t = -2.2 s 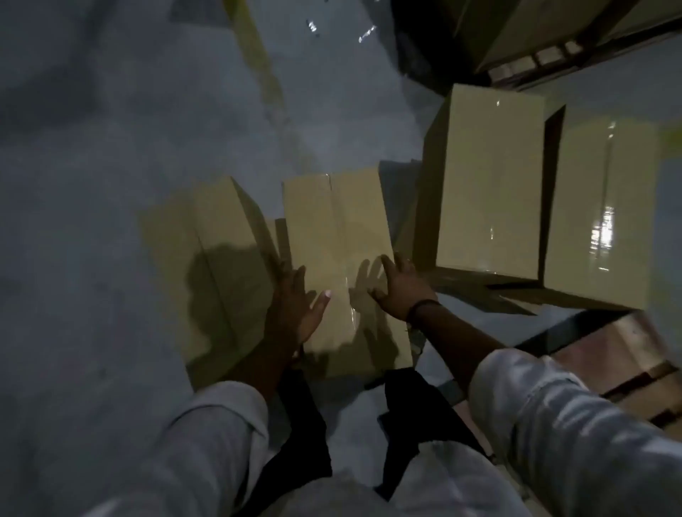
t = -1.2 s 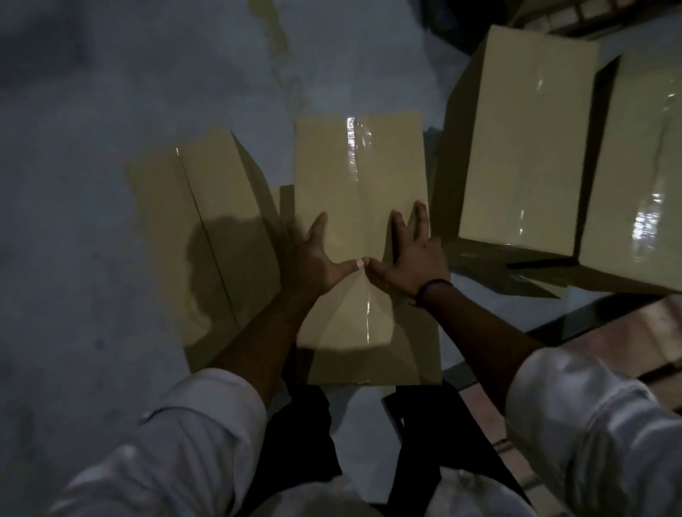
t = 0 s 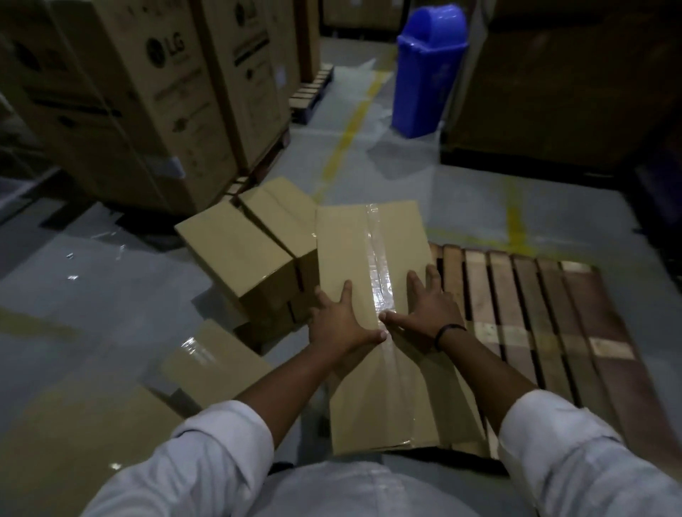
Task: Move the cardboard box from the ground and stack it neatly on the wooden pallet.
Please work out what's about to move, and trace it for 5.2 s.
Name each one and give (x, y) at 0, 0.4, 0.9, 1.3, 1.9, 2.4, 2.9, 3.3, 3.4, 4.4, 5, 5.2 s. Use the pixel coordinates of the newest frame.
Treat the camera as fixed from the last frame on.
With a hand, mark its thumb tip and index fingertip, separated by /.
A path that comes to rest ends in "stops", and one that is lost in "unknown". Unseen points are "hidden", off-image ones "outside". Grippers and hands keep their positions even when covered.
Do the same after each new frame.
taped brown cardboard box: (386, 320) (433, 305) (424, 267) (423, 249) (417, 264) (420, 263) (418, 263) (418, 263) (417, 263) (412, 256) stops
left hand: (389, 333)/(346, 279) (447, 307)/(408, 255) (418, 237)/(395, 204) (412, 215)/(395, 190) (408, 242)/(393, 220) (408, 244)/(395, 224) (406, 244)/(393, 225) (405, 246)/(393, 226) (404, 246)/(392, 227) (384, 256)/(378, 240) (340, 233)/(328, 215) (330, 248)/(316, 230)
right hand: (377, 315)/(410, 269) (437, 294)/(467, 252) (414, 229)/(441, 206) (409, 208)/(437, 192) (408, 238)/(426, 223) (410, 245)/(426, 230) (409, 245)/(424, 230) (408, 247)/(423, 231) (407, 248)/(422, 232) (391, 248)/(401, 234) (350, 220)/(362, 204) (341, 231)/(352, 212)

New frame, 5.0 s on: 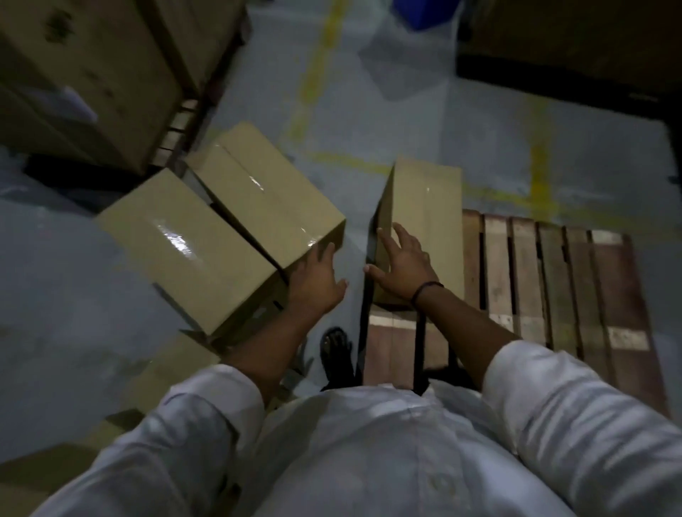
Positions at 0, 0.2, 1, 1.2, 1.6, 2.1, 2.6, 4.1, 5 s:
taped brown cardboard box: (43, 482) (43, 482) (43, 482) (43, 482) (43, 482) (112, 504) (132, 481) (425, 456) (535, 361)
left hand: (348, 280)/(328, 244) (337, 319)/(311, 282) outside outside outside outside outside outside (637, 458)/(582, 363)
right hand: (366, 266)/(382, 229) (355, 300)/(369, 257) outside outside outside outside outside outside (612, 407)/(653, 362)

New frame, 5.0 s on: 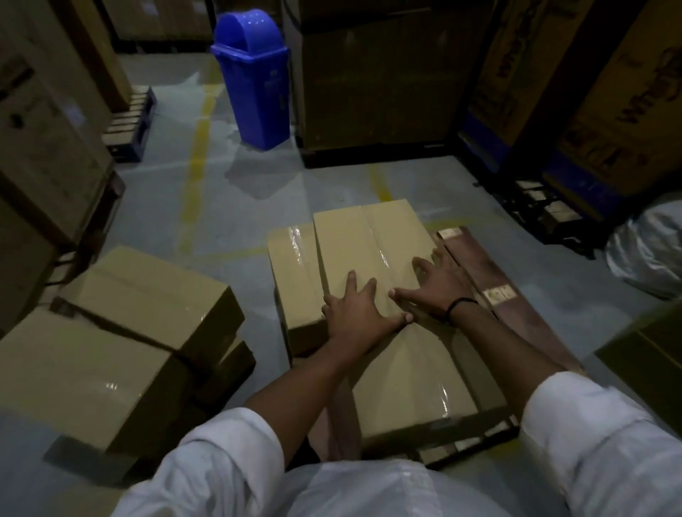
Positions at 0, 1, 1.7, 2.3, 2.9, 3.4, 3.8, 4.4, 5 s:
taped brown cardboard box: (396, 318) (385, 230) (370, 268) (367, 273) (367, 273) (363, 265) stops
left hand: (412, 315)/(373, 280) (383, 216)/(361, 199) (372, 268)/(360, 252) (372, 320)/(355, 285) (371, 318)/(355, 282) (365, 312)/(354, 282) (355, 314)/(352, 284) (363, 306)/(353, 283) (369, 294)/(357, 282)
right hand: (388, 293)/(413, 262) (373, 203)/(392, 191) (373, 258)/(380, 243) (378, 303)/(382, 278) (386, 313)/(382, 285) (382, 305)/(377, 275) (380, 303)/(376, 272) (375, 280)/(380, 263) (376, 273)/(386, 261)

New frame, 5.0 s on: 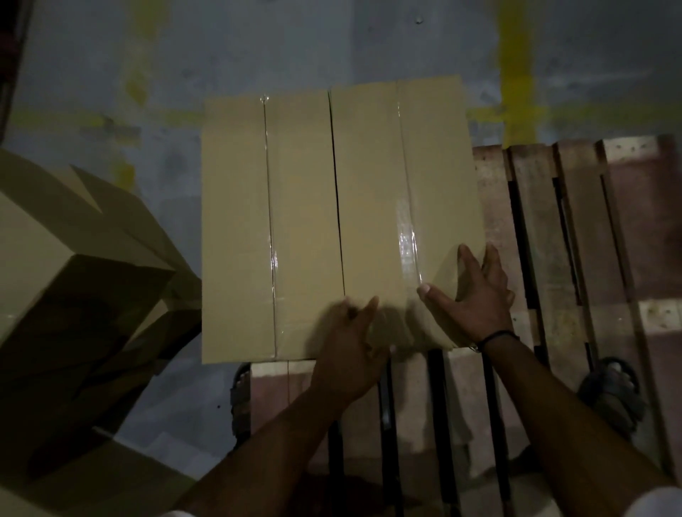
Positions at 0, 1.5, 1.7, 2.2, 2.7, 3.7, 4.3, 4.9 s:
left hand: (392, 343)/(373, 297) (357, 302)/(341, 285) (359, 308)/(342, 287) (375, 364)/(358, 299) (350, 354)/(335, 276) unknown
right hand: (425, 287)/(463, 247) (423, 305)/(465, 251) (417, 314)/(462, 252) (404, 302)/(465, 254) (362, 339)/(408, 268) unknown

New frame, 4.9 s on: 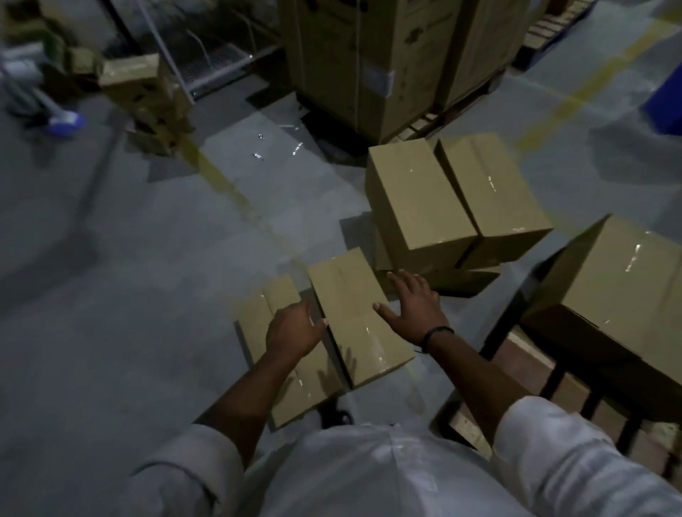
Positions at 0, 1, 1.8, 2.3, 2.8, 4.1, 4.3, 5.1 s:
taped brown cardboard box: (358, 317) (356, 312) (376, 328) (461, 353) outside outside outside outside
left hand: (327, 320)/(313, 305) (358, 328)/(340, 312) (383, 340)/(351, 306) (470, 386)/(448, 305) outside outside outside outside
right hand: (376, 302)/(391, 273) (367, 317)/(370, 296) (372, 323)/(390, 294) (467, 354)/(512, 322) outside outside outside outside

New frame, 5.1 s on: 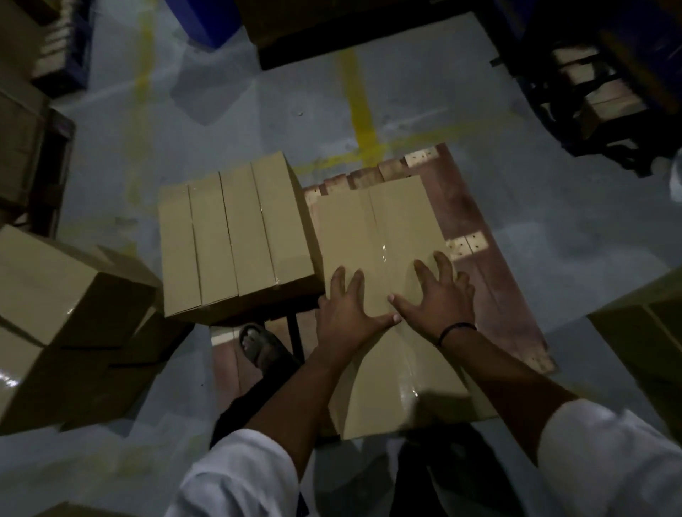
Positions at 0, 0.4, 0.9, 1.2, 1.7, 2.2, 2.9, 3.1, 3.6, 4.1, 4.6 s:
taped brown cardboard box: (394, 298) (357, 255) (342, 235) (342, 236) (343, 238) (338, 223) (332, 206) (332, 205) (332, 205) (333, 205) (326, 209)
left hand: (401, 315)/(358, 269) (360, 269)/(336, 242) (328, 291)/(320, 251) (337, 311)/(321, 261) (336, 316)/(321, 263) (329, 297)/(316, 259) (309, 276)/(311, 255) (311, 275)/(311, 255) (311, 274)/(310, 256) (314, 282)/(313, 256) (365, 323)/(341, 284)
right hand: (391, 296)/(417, 263) (355, 259)/(374, 230) (346, 267)/(357, 233) (352, 299)/(363, 259) (370, 308)/(367, 277) (363, 290)/(359, 260) (355, 267)/(350, 238) (354, 267)/(350, 237) (355, 267)/(348, 237) (356, 266)/(351, 238) (362, 303)/(358, 280)

